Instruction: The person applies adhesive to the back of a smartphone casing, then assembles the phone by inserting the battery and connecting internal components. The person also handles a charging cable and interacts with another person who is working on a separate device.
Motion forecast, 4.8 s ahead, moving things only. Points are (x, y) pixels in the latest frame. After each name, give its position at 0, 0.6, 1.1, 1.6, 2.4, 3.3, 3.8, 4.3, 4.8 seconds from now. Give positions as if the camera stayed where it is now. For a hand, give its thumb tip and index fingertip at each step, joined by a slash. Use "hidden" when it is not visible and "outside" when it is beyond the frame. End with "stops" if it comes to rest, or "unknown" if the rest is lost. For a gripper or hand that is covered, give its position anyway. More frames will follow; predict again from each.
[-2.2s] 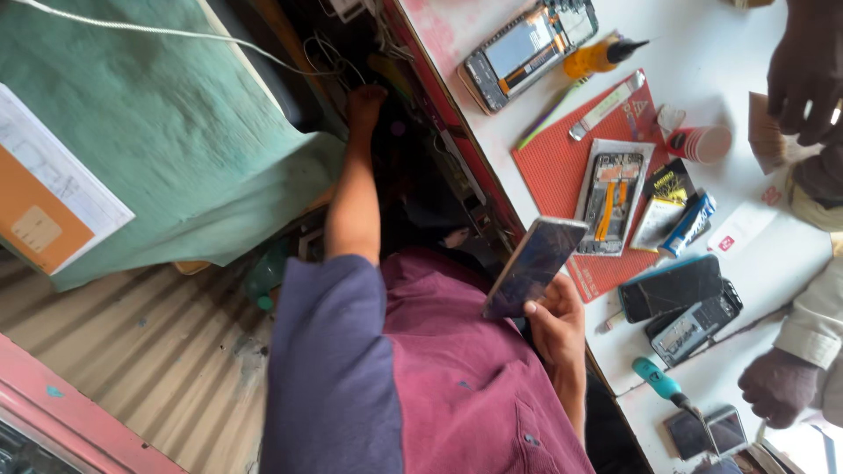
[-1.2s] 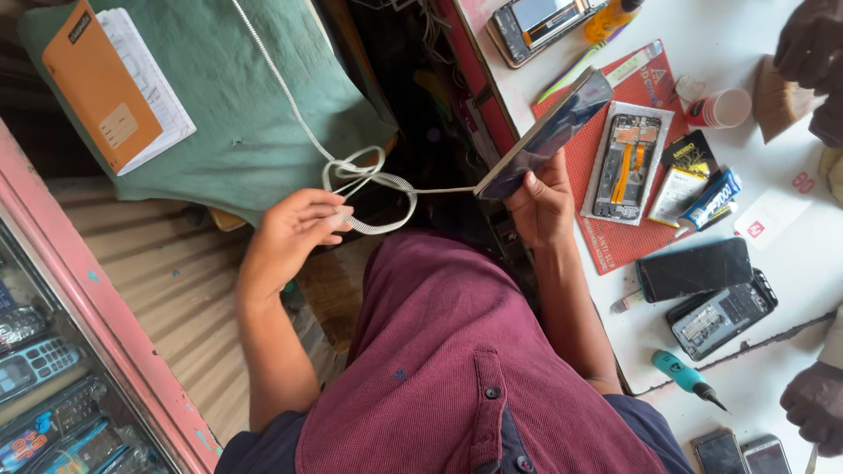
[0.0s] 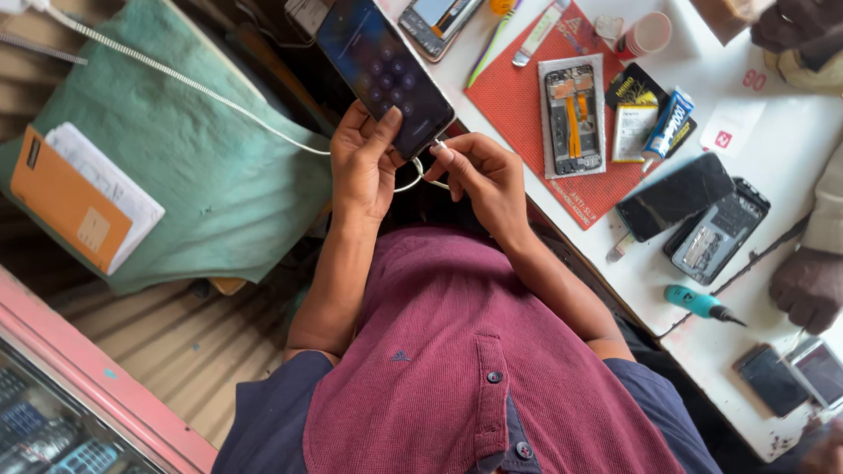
dark smartphone with keypad lock screen: (385, 76) (235, 134) (128, 162) (133, 125) (130, 125) (136, 145) stops
white charging cable: (406, 180) (326, 209) (263, 213) (254, 190) stops
open phone chassis with orange flex cables: (573, 118) (573, 118) (573, 118) (573, 118) (573, 118) (573, 118) (573, 118) (515, 104) (520, 113)
left hand: (392, 111)/(389, 95) (253, 170)/(238, 157) (139, 186)/(130, 177) (132, 142)/(96, 144) (118, 107)/(58, 117) (358, 157)/(353, 139) (488, 120)/(493, 97) (515, 78)/(500, 45) (514, 92)/(498, 50)
right hand: (444, 152)/(435, 152) (310, 176)/(310, 182) (309, 177)/(302, 172) (346, 174)/(340, 178) (344, 175)/(342, 178) (434, 163)/(423, 160) (548, 183)/(561, 168) (537, 88)/(565, 66) (545, 96)/(561, 71)

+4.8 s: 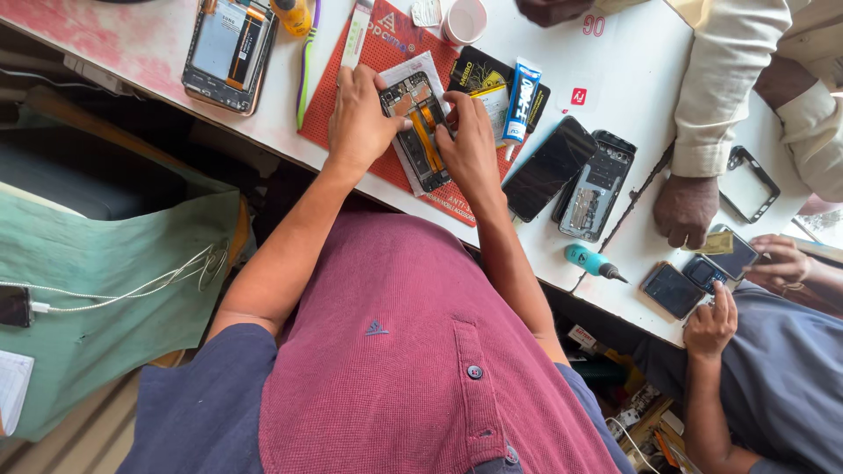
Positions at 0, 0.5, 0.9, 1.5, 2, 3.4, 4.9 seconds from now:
open phone chassis with orange flex cables: (421, 130) (422, 131) (437, 144) (454, 153) (449, 151) (445, 154) (418, 140)
white and yellow phone battery: (493, 108) (493, 108) (493, 108) (493, 108) (493, 108) (493, 108) (490, 126)
blue and white T-7000 glue tube: (520, 103) (520, 103) (520, 103) (520, 103) (520, 103) (520, 103) (535, 114)
left hand: (408, 122)/(375, 85) (408, 125)/(379, 79) (437, 129)/(432, 82) (470, 153)/(456, 86) (465, 147)/(456, 91) (456, 128)/(446, 96) (423, 118)/(407, 88)
right hand: (440, 127)/(448, 96) (442, 134)/(440, 111) (465, 146)/(464, 121) (470, 136)/(479, 129) (469, 135)/(476, 129) (460, 150)/(467, 134) (478, 148)/(523, 106)

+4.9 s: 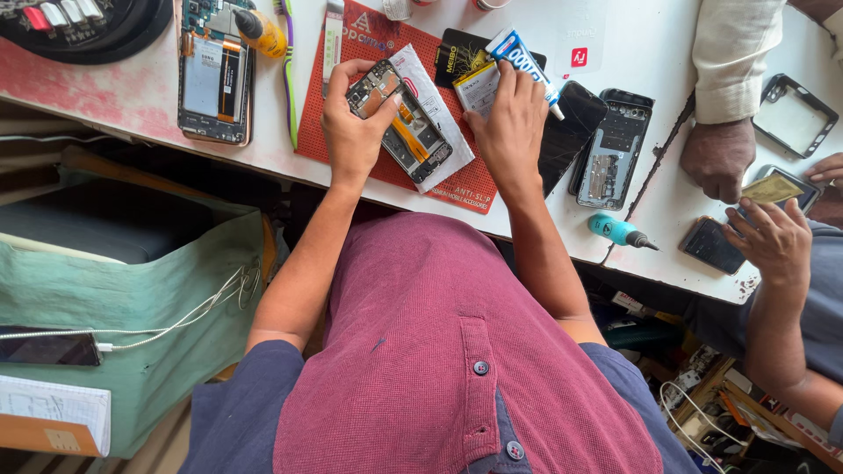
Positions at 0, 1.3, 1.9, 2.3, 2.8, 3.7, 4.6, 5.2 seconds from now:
open phone chassis with orange flex cables: (399, 121) (390, 126) (390, 127) (406, 133) (424, 149) (426, 153) (424, 154) (419, 150)
white and yellow phone battery: (479, 90) (398, 138) (395, 142) (412, 147) (428, 166) (431, 171) (426, 174) (421, 171)
left hand: (397, 98)/(373, 70) (375, 96)/(370, 75) (386, 109)/(368, 74) (403, 115)/(388, 74) (430, 135)/(428, 83) (431, 137)/(433, 87) (427, 137)/(435, 90) (438, 130)/(426, 99)
right hand: (468, 116)/(506, 61) (404, 128)/(414, 101) (399, 128)/(407, 108) (421, 109)/(419, 94) (450, 119)/(442, 114) (451, 122)/(450, 120) (451, 129)/(450, 123) (444, 129)/(443, 122)

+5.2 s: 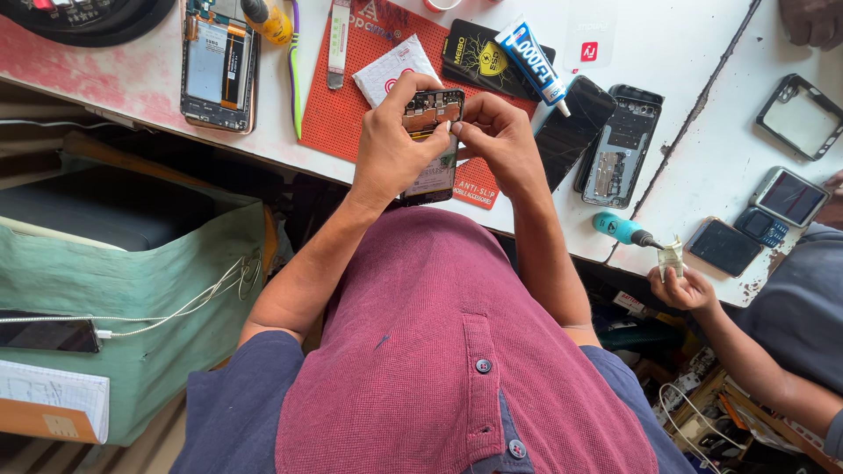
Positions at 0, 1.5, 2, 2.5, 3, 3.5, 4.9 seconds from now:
open phone chassis with orange flex cables: (431, 145) (434, 116) (425, 114) (433, 109) (424, 112) stops
white and yellow phone battery: (432, 166) (440, 128) (431, 125) stops
grey phone back casing: (619, 150) (619, 150) (619, 150) (619, 150) (619, 150) (616, 121) (606, 106)
left hand: (450, 125)/(439, 94) (426, 98)/(409, 57) (408, 117)/(388, 65) (401, 87)/(406, 71) (404, 99)/(408, 87) (413, 112)/(415, 102) (441, 123)/(450, 114)
right hand: (456, 126)/(455, 118) (451, 105)/(445, 78) (436, 101)/(437, 77) (491, 132)/(489, 118) (555, 176)/(587, 162) (572, 146)/(641, 124) (564, 131)/(645, 92)

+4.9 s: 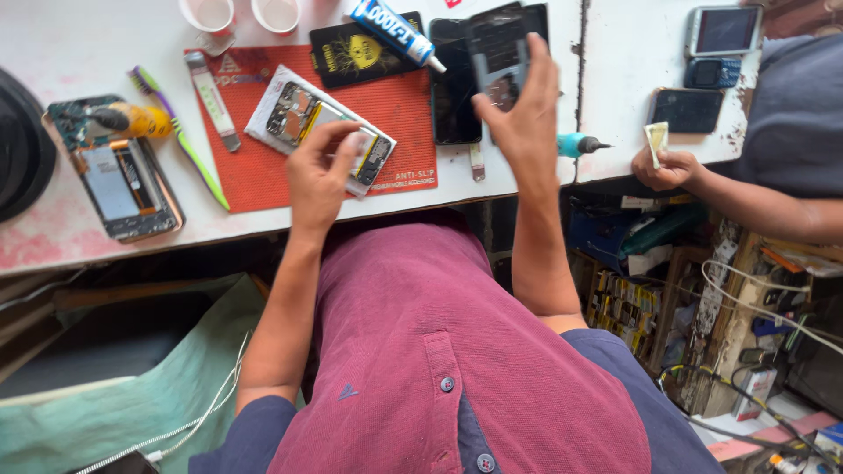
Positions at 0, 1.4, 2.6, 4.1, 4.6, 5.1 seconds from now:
open phone chassis with orange flex cables: (329, 133) (329, 133) (329, 133) (370, 142) (373, 139) (376, 132)
grey phone back casing: (502, 63) (271, 159) (281, 169) (255, 169) stops
small black motherboard cover plate: hidden (347, 145) (376, 88) (360, 108) (365, 105) (361, 99)
left hand: (351, 139)/(357, 128) (264, 166)/(270, 151) (281, 158)/(258, 158) (316, 129)/(302, 122) (317, 132)/(305, 123) (319, 139)/(314, 130)
right hand: (479, 101)/(535, 35) (306, 174)/(302, 141) (327, 91)/(313, 65) (330, 100)/(322, 90) stops

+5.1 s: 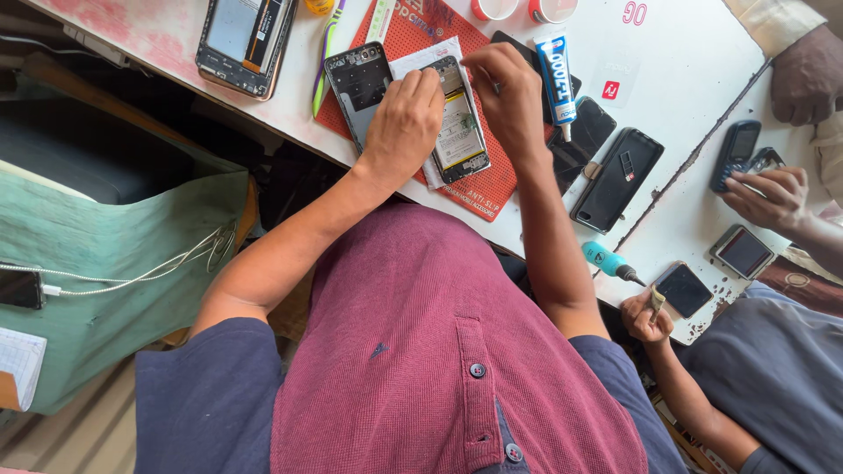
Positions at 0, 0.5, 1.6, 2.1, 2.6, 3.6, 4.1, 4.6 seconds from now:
open phone chassis with orange flex cables: (453, 120) (452, 122) (321, 23) stops
small black motherboard cover plate: (444, 74) (431, 69) outside outside outside outside outside hidden
small precision screwdriver: hidden hidden hidden hidden hidden (607, 445) (627, 352) (599, 317)
folded banknote: (655, 303) (655, 303) (655, 303) (655, 303) (655, 303) (655, 303) (655, 303) (686, 267)
left hand: (430, 103)/(431, 91) (465, 121)/(459, 73) (489, 270)/(495, 268) (445, 324)/(439, 322) (420, 254)/(398, 266) (555, 373)/(551, 361) (599, 328)/(594, 317) (592, 217)/(590, 211)
right hand: (470, 70)/(466, 62) (508, 167)/(506, 159) (480, 285)/(483, 274) (559, 373)/(566, 367) outside/(613, 473) (627, 464)/(632, 456) (630, 348)/(659, 336) (607, 314)/(629, 296)

